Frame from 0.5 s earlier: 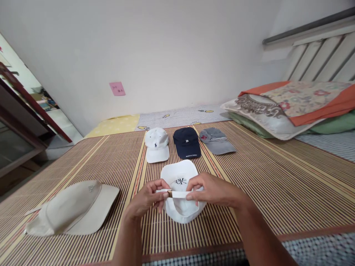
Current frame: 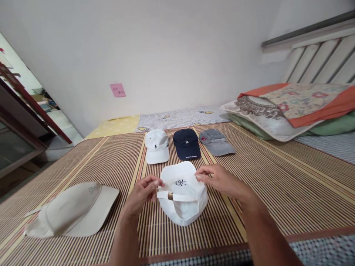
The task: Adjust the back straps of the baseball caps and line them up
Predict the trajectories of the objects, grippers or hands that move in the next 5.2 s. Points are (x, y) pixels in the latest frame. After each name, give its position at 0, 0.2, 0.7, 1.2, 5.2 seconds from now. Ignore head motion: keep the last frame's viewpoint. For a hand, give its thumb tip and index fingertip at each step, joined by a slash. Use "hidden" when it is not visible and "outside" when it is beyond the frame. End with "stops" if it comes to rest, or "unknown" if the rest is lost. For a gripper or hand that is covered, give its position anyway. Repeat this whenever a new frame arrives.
white CK baseball cap: (183, 194) (182, 194) (182, 194) (183, 194) (195, 189)
left hand: (161, 180)/(162, 186) (155, 176)/(156, 179) (156, 187)/(161, 185) (162, 191)/(167, 186) (167, 175)/(168, 170)
right hand: (197, 176)/(195, 181) (201, 169)/(199, 173) (206, 174)/(197, 173) (200, 176)/(192, 175) (211, 172)/(197, 168)

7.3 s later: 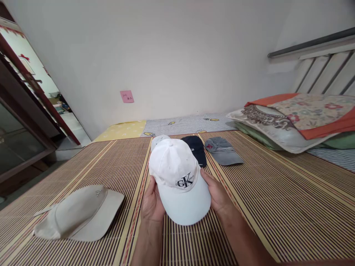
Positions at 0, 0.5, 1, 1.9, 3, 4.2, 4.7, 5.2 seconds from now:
white CK baseball cap: (179, 180) (180, 179) (179, 179) (182, 185) (192, 189) (172, 177) (173, 184) (176, 186)
left hand: (155, 176)/(159, 165) (157, 175)/(162, 164) (157, 175)/(163, 165) (161, 177)/(170, 171) (167, 181)/(174, 172) (148, 176)/(154, 164) (138, 174)/(147, 159) (136, 176)/(145, 163)
right hand: (200, 169)/(195, 167) (200, 168)/(194, 167) (200, 168)/(193, 167) (208, 162)/(193, 163) (220, 161)/(200, 158) (193, 173)/(192, 171) (196, 175)/(194, 170) (197, 176)/(193, 171)

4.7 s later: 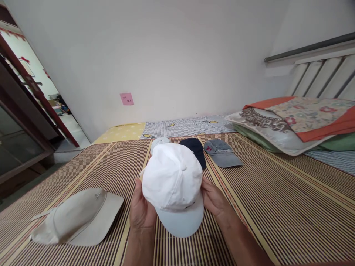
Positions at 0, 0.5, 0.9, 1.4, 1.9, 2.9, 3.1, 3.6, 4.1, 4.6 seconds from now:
white CK baseball cap: (174, 187) (176, 188) (187, 180) (225, 176) (231, 182) (236, 192) (237, 194) stops
left hand: (139, 176)/(148, 162) (137, 179)/(146, 165) (157, 180)/(159, 173) (164, 185)/(167, 182) (170, 187)/(172, 184) (177, 189)/(179, 188) (177, 189)/(180, 188) (176, 190)/(179, 188) (176, 188)/(173, 201) (183, 203)/(175, 211)
right hand: (197, 178)/(194, 173) (197, 178)/(193, 173) (211, 174)/(207, 170) (246, 177)/(246, 175) (252, 184)/(254, 183) (259, 196)/(256, 192) (265, 199)/(258, 193) (268, 197)/(260, 193) (289, 188)/(279, 193) (262, 217)/(263, 236)

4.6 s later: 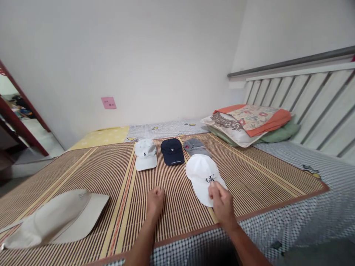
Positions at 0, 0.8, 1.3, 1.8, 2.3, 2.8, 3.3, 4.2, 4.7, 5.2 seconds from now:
beige baseball cap: (59, 219) (59, 219) (59, 219) (59, 219) (59, 219) (59, 219) (57, 220) (152, 157) (151, 160) (151, 162)
left hand: (164, 190)/(157, 197) (164, 190)/(165, 198) (164, 192)/(165, 199) (152, 209)/(153, 215) (97, 238)/(104, 225) (94, 232)/(100, 221) (87, 224)/(84, 215) (150, 175)/(147, 168) (143, 178)/(140, 166) (139, 176)/(137, 166)
right hand: (211, 184)/(212, 197) outside outside outside outside outside outside unknown

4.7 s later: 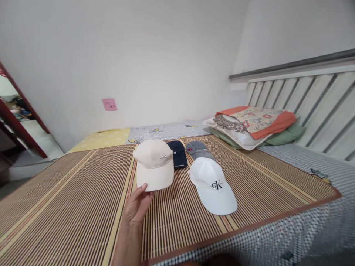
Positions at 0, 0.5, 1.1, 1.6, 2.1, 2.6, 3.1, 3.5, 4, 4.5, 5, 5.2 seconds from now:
beige baseball cap: (154, 164) (153, 166) (158, 166) (167, 167) (162, 184) (163, 186) (163, 187) (162, 190) (161, 191) (162, 187) (160, 176) (159, 174)
left hand: (147, 184)/(143, 171) (143, 182)/(140, 171) (147, 183)/(146, 172) (152, 185)/(152, 182) (144, 181)/(147, 170) (146, 180)/(149, 171) (147, 181)/(154, 175) (144, 182)/(147, 175) (141, 182)/(143, 177) (142, 180)/(145, 176) (143, 180)/(143, 172) (144, 180)/(142, 171)

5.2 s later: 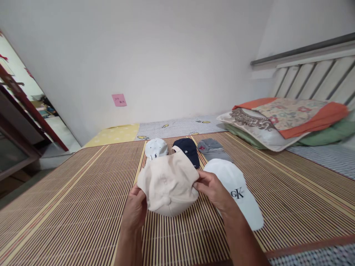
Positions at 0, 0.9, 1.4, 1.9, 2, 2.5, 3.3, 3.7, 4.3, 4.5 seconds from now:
beige baseball cap: (169, 185) (173, 206) (172, 207) (175, 208) (175, 208) (175, 206) (174, 204) (175, 202) stops
left hand: (151, 185)/(149, 174) (155, 200)/(158, 201) (147, 200)/(158, 191) (160, 204)/(165, 194) (166, 209)/(172, 197) (170, 208)/(170, 205) (168, 205)/(166, 206) (163, 207)/(163, 208) (159, 207)/(162, 209) (162, 209)/(164, 210)
right hand: (191, 185)/(185, 179) (196, 198)/(187, 200) (194, 193)/(182, 196) (181, 205)/(179, 204) (183, 215)/(179, 208) (187, 213)/(181, 208) (186, 199)/(177, 181) (189, 204)/(180, 190) (180, 206)/(175, 203) (177, 211)/(172, 208)

